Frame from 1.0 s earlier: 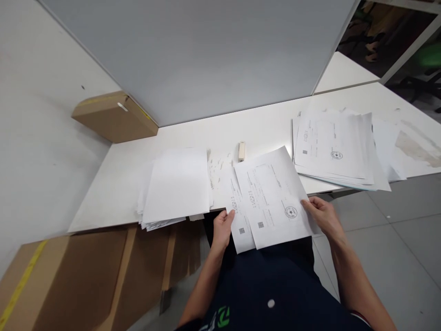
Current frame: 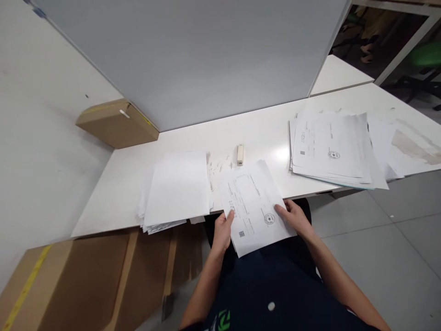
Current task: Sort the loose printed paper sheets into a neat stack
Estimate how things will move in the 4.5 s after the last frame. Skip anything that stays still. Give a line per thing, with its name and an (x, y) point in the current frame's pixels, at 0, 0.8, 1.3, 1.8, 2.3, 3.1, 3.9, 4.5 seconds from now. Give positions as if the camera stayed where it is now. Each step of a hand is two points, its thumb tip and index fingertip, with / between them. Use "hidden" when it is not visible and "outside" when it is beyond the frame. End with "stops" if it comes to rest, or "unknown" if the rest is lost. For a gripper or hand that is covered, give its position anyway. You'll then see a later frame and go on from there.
printed sheets with round seal and QR code: (256, 208) (247, 159) (246, 153) (245, 154) (247, 166) (247, 177) (248, 177) (267, 207)
left hand: (234, 212)/(237, 209) (225, 189)/(225, 189) (218, 171)/(217, 163) (218, 171)/(219, 165) (212, 172)/(188, 161) (226, 183)/(219, 174) (225, 184)/(215, 173) (227, 187)/(220, 180)
right hand: (278, 206)/(277, 206) (283, 182)/(276, 176) (271, 168)/(265, 167) (267, 174)/(263, 174) (296, 166)/(283, 165) (300, 169)/(292, 175) (301, 168)/(292, 174) (281, 208)/(278, 213)

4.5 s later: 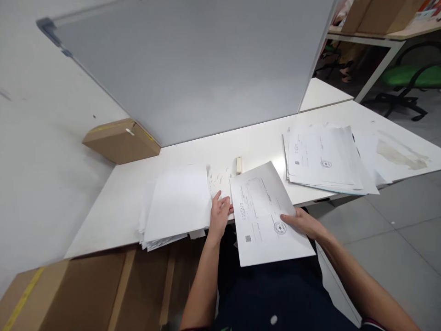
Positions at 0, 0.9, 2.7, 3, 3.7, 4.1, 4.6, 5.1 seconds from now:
printed sheets with round seal and QR code: (267, 216) (273, 214) (327, 155) (319, 157) stops
blank white paper sheets: (179, 202) (179, 202) (179, 202) (179, 202) (179, 202) (179, 200) (174, 201) (232, 204)
left hand: (228, 198)/(221, 191) (235, 196)/(233, 192) (212, 225)/(205, 213) (211, 226)/(204, 214) (206, 225)/(203, 214) (195, 222)/(196, 223) (192, 222)/(193, 223) (228, 240)/(230, 241)
right hand: (281, 216)/(278, 222) (286, 215)/(282, 217) (347, 154)/(359, 153) unknown

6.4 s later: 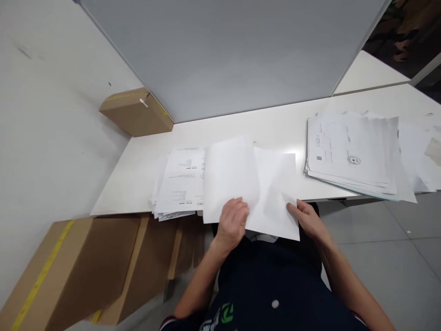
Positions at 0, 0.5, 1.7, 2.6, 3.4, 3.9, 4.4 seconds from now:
blank white paper sheets: (254, 188) (274, 191) (270, 145) (263, 145) (262, 146) (274, 174) (265, 166)
left hand: (244, 214)/(249, 210) (277, 226)/(275, 216) (233, 155)/(226, 145) (229, 155)/(220, 144) (222, 168)/(206, 145) (235, 182)/(236, 177) (237, 179)/(239, 178)
right hand: (288, 204)/(281, 202) (290, 206)/(287, 204) (286, 162)/(283, 155) (283, 164)/(280, 157) (326, 153)/(317, 156) unknown

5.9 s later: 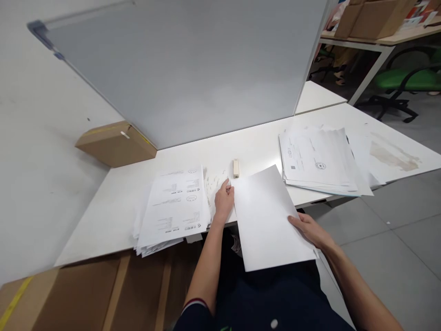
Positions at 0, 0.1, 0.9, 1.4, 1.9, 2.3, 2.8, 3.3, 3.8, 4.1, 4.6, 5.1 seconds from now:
blank white paper sheets: (271, 219) (271, 217) (269, 210) (278, 201) (316, 160) (306, 161) stops
printed forms with oval stamps: (173, 206) (173, 206) (173, 206) (173, 206) (173, 206) (173, 206) (173, 206) (173, 205) (201, 208) (212, 211) stops
left hand: (232, 188)/(229, 179) (232, 186)/(230, 178) (231, 184)/(233, 171) (233, 187)/(233, 174) (200, 228)/(194, 217) (202, 233)/(195, 217) (199, 229)/(197, 217) (188, 224)/(191, 225) (219, 226)/(220, 224) (244, 236)/(242, 229) (240, 234)/(245, 233) (248, 238)/(243, 239)
right hand: (288, 217)/(282, 220) (288, 215)/(282, 218) (287, 210)/(282, 214) (298, 202)/(294, 201) (347, 159)/(350, 158) (295, 186)/(295, 182) (280, 199)/(278, 196) (275, 201)/(273, 198) (248, 205)/(242, 213) (238, 213)/(239, 219) (238, 213)/(239, 221) (234, 211)/(232, 212)

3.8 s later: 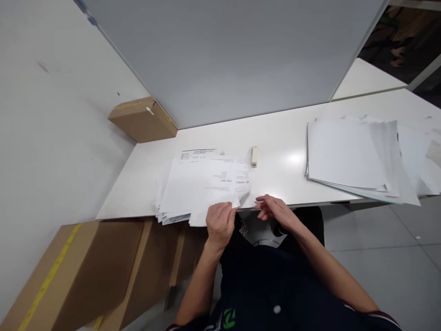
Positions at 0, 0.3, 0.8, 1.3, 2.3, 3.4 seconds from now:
printed forms with oval stamps: (218, 189) (229, 194) (227, 193) (228, 195) (254, 217) (239, 180)
left hand: (234, 209)/(235, 207) (257, 223)/(256, 215) (253, 220)/(258, 220) (261, 225)/(256, 225) (218, 211)/(224, 209) (213, 194)/(208, 190)
right hand: (265, 194)/(257, 201) (253, 200)/(253, 205) (253, 200)/(253, 207) (249, 198)/(247, 198) (276, 215)/(268, 214) (278, 187)/(271, 180)

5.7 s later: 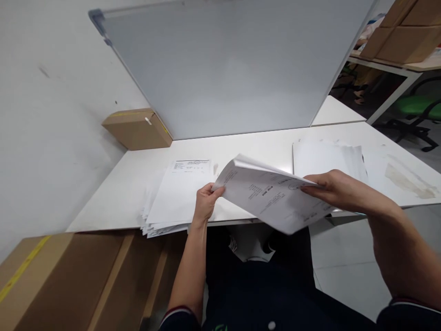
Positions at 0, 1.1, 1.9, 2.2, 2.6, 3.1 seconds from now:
printed forms with oval stamps: (270, 193) (294, 213) (325, 172) stops
sheet with printed table header: (179, 191) (179, 191) (179, 191) (179, 191) (179, 191) (192, 185)
left hand: (224, 188)/(223, 187) (245, 184)/(251, 174) (246, 185)/(247, 174) (232, 212)/(235, 202) (209, 214)/(199, 202) (202, 215)/(204, 218)
right hand: (304, 191)/(302, 194) (306, 215)/(301, 213) (340, 180)/(340, 182) (353, 174)/(361, 172) (264, 200)/(261, 196) (241, 210)/(238, 211)

